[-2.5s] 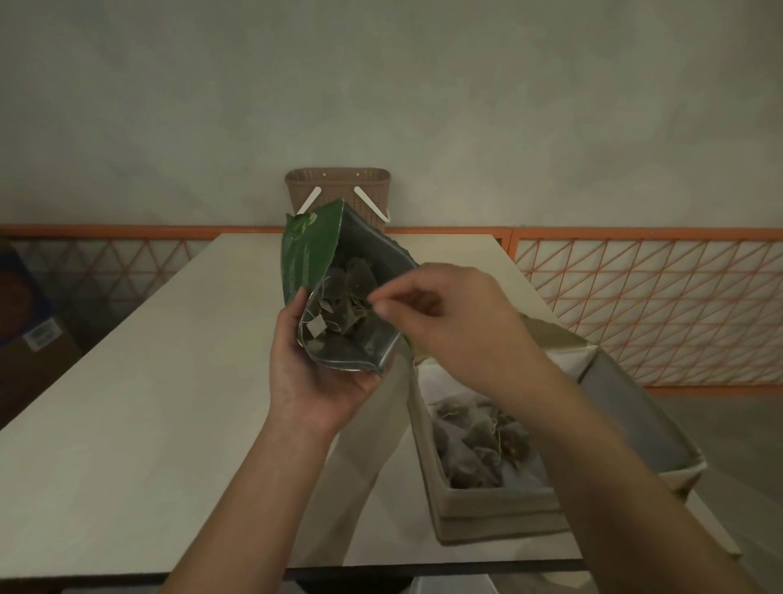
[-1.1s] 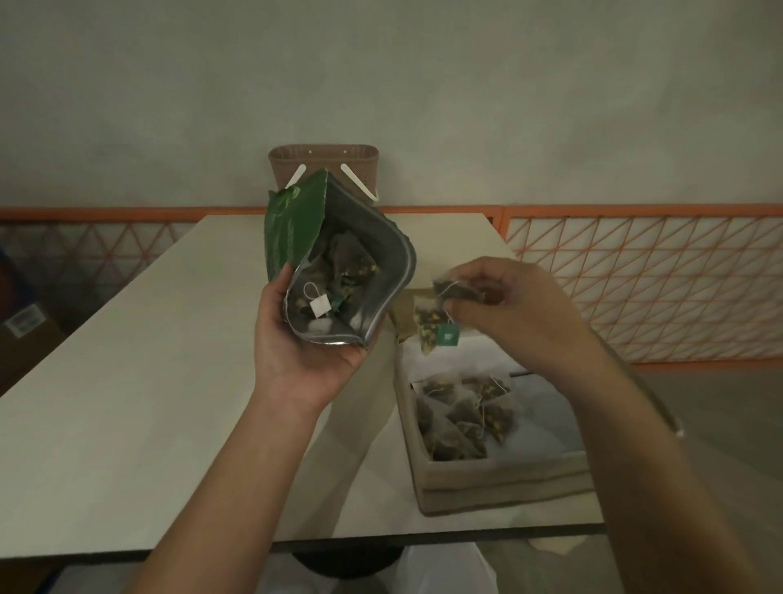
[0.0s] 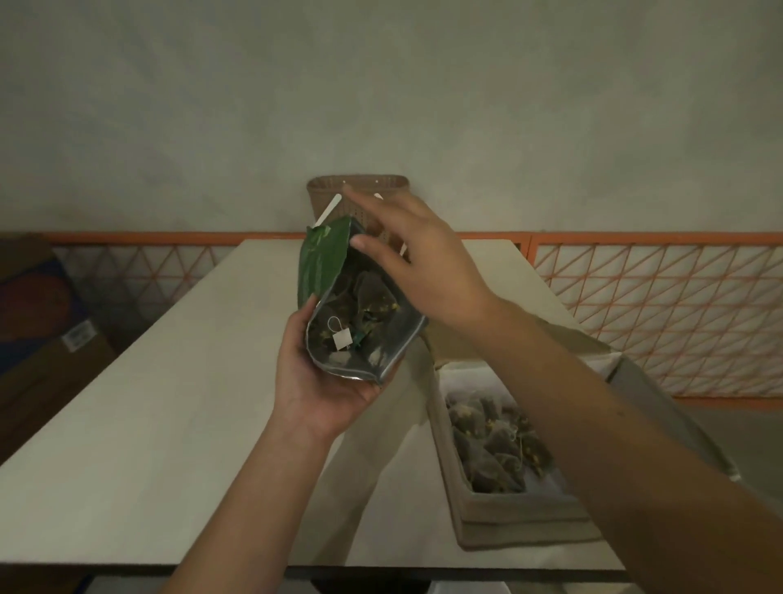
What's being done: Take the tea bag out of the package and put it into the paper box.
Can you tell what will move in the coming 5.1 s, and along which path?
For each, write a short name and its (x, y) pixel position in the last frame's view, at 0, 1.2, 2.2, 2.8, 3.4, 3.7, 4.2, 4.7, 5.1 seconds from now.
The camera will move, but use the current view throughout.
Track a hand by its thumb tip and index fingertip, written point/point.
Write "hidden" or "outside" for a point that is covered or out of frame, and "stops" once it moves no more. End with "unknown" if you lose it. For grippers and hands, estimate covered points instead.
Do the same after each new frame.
green foil tea pouch: (356, 301) (378, 277) (377, 315) (405, 310) (403, 309) (409, 300) (407, 304) (423, 298) (422, 299)
pyramid tea bag: hidden (400, 311) (406, 335) (527, 405) hidden hidden hidden hidden hidden
pyramid tea bag: hidden (358, 293) (366, 337) (381, 339) (388, 338) (383, 334) (425, 311) (546, 369) (523, 456)
left hand: (325, 295)/(376, 293) (334, 256)/(392, 258) (349, 296)/(410, 301) (363, 299)/(412, 299) (369, 298)/(423, 303) (368, 301)/(419, 303) (375, 294)/(423, 299) (387, 292)/(433, 289) (388, 288)/(432, 290)
right hand: (357, 234)/(349, 183) (391, 210)/(382, 204) (400, 335)/(407, 332) (507, 382)/(514, 370) (432, 342)/(416, 325) (380, 341)/(381, 304) (440, 315)/(423, 292) (555, 347)/(544, 345) (535, 436)/(533, 434)

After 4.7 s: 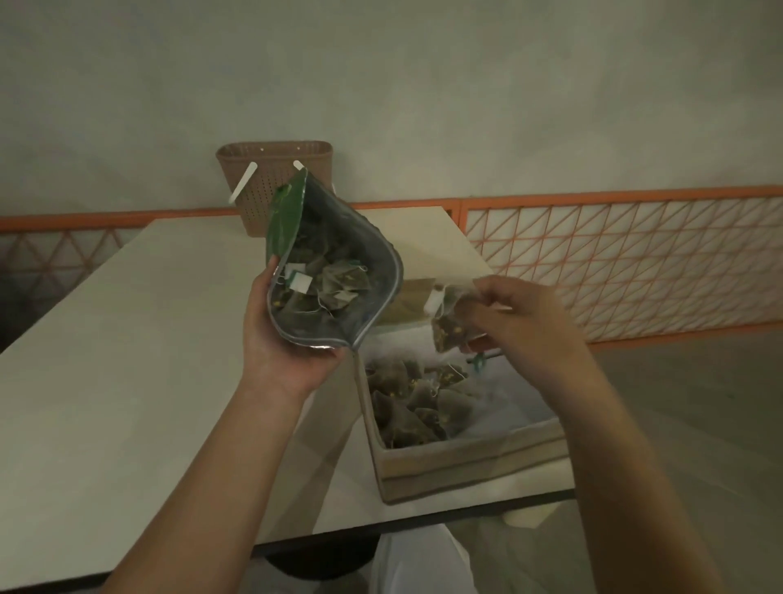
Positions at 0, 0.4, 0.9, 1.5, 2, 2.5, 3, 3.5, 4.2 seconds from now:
pyramid tea bag: (453, 323) (438, 409) hidden hidden hidden hidden hidden hidden hidden
pyramid tea bag: (344, 282) (344, 284) (341, 285) (334, 287) (434, 284) (437, 387) hidden hidden hidden
pyramid tea bag: hidden hidden hidden hidden hidden hidden hidden (325, 292) (447, 348)
left hand: (288, 259)/(340, 253) (291, 255)/(337, 254) (287, 256)/(342, 250) (285, 259)/(336, 261) (284, 259)/(333, 254) (291, 262)/(335, 256) (287, 263)/(337, 260) (281, 262)/(326, 265) (283, 264)/(335, 261)
right hand: (459, 302)/(450, 300) (447, 389)/(447, 387) (398, 309)/(400, 305) (340, 272)/(341, 266) (443, 258)/(452, 267) (435, 372)/(433, 386) (328, 286)/(312, 279) (323, 277)/(322, 274) (441, 320)/(445, 323)

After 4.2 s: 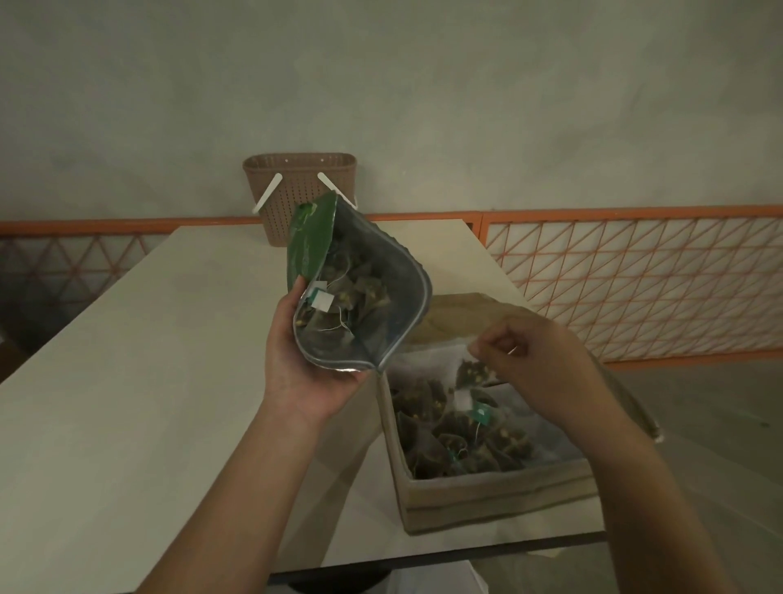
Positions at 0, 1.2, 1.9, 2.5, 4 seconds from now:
pyramid tea bag: hidden (334, 311) (459, 335) hidden hidden
right hand: (471, 343)/(475, 346) (337, 311)/(336, 306) (450, 318)/(457, 291) (404, 299)/(396, 293) (510, 337)/(503, 333)

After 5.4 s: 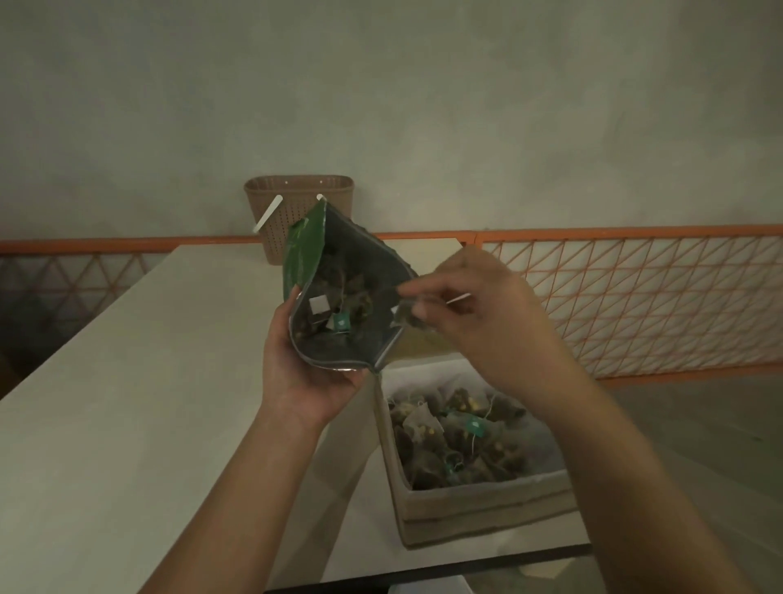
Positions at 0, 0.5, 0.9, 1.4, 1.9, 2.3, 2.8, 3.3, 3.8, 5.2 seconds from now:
green foil tea pouch: (345, 288) (357, 297) (337, 302) (315, 305) (321, 294) (324, 307) (334, 316) (346, 316) (351, 310) (355, 302)
pyramid tea bag: (420, 314) (521, 415) hidden hidden hidden hidden hidden hidden hidden hidden
pyramid tea bag: hidden hidden hidden hidden hidden (315, 355) (339, 375) (357, 372) (506, 311) hidden
pyramid tea bag: hidden hidden hidden hidden hidden hidden (360, 339) (368, 328) (367, 335) (399, 326)
left hand: (309, 284)/(362, 282) (323, 292)/(368, 283) (310, 286)/(359, 281) (293, 276)/(344, 281) (291, 277)/(336, 274) (296, 292)/(340, 289) (307, 299)/(345, 296) (315, 303)/(359, 304) (315, 296)/(356, 287) (324, 292)/(367, 285)
right hand: (414, 302)/(396, 285) (507, 354)/(503, 347) (336, 252)/(330, 196) (323, 215)/(325, 215) (337, 225)/(335, 225) (338, 243)/(339, 245) (352, 253)/(350, 245) (350, 386)/(356, 362) (517, 313)/(518, 318) (389, 344)/(399, 330)

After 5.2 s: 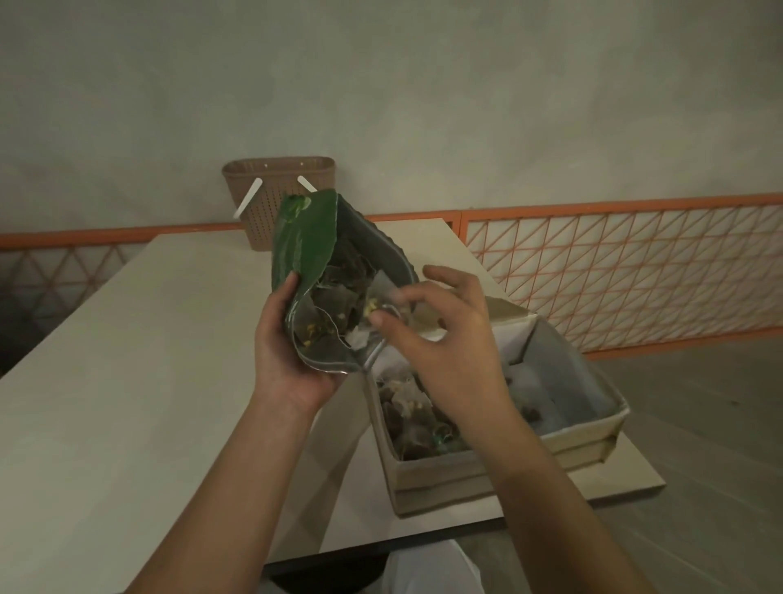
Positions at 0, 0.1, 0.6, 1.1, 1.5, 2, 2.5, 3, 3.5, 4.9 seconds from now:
green foil tea pouch: (339, 282) (340, 282) (353, 276) (353, 276) (346, 267) (345, 270) (362, 269) (361, 272) (348, 260) (377, 265)
pyramid tea bag: (383, 303) (422, 292) (552, 328) hidden hidden hidden hidden hidden hidden hidden
pyramid tea bag: (311, 327) (313, 328) (319, 320) (320, 320) (319, 327) (372, 303) (537, 355) hidden hidden hidden
pyramid tea bag: (335, 303) (336, 301) (345, 297) (345, 298) (342, 298) (338, 298) (355, 298) (353, 298) (345, 302) (511, 360)
left hand: (307, 273)/(350, 265) (308, 270)/(350, 260) (316, 265)/(351, 250) (315, 265)/(348, 256) (308, 274)/(345, 263) (315, 262)/(357, 258) (327, 262)/(364, 253) (325, 263)/(365, 254) (312, 268)/(360, 263) (339, 257)/(376, 248)
right hand: (373, 321)/(383, 307) (408, 305)/(417, 291) (536, 337)/(542, 326) (438, 329)/(433, 316) (312, 297)/(315, 283) (380, 292)/(389, 287) (531, 339)/(526, 331) (462, 328)/(452, 316) (350, 326)/(369, 304) (505, 332)/(500, 320)

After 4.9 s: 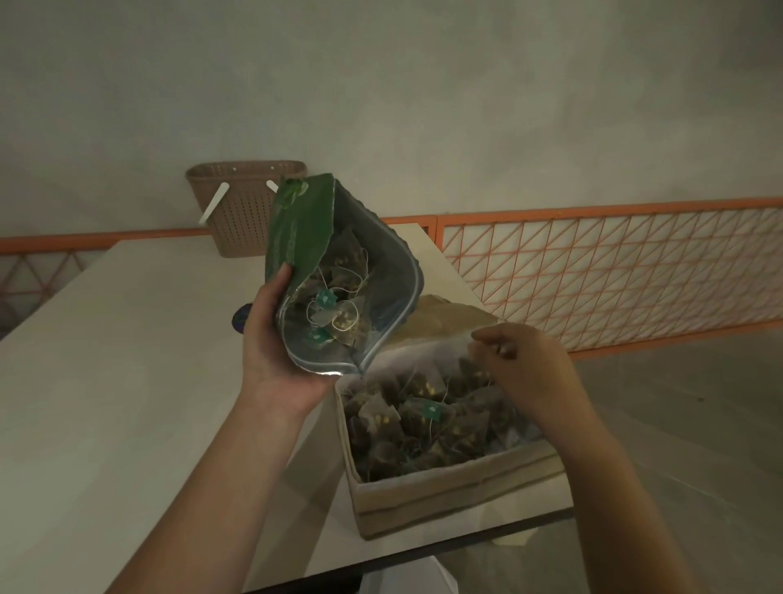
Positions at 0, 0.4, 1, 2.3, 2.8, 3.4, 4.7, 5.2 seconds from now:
pyramid tea bag: (343, 318) (332, 321) (380, 285) (442, 374) (440, 381) (430, 386) (398, 391) hidden
pyramid tea bag: hidden hidden hidden (315, 328) (320, 333) (347, 327) (340, 332) (335, 333)
right hand: (473, 341)/(469, 329) (347, 334)/(349, 302) (387, 304)/(393, 301) (417, 375)/(417, 362) (411, 389)/(417, 368) (441, 356)/(425, 362) (402, 373)/(399, 364) (335, 355)/(346, 327)

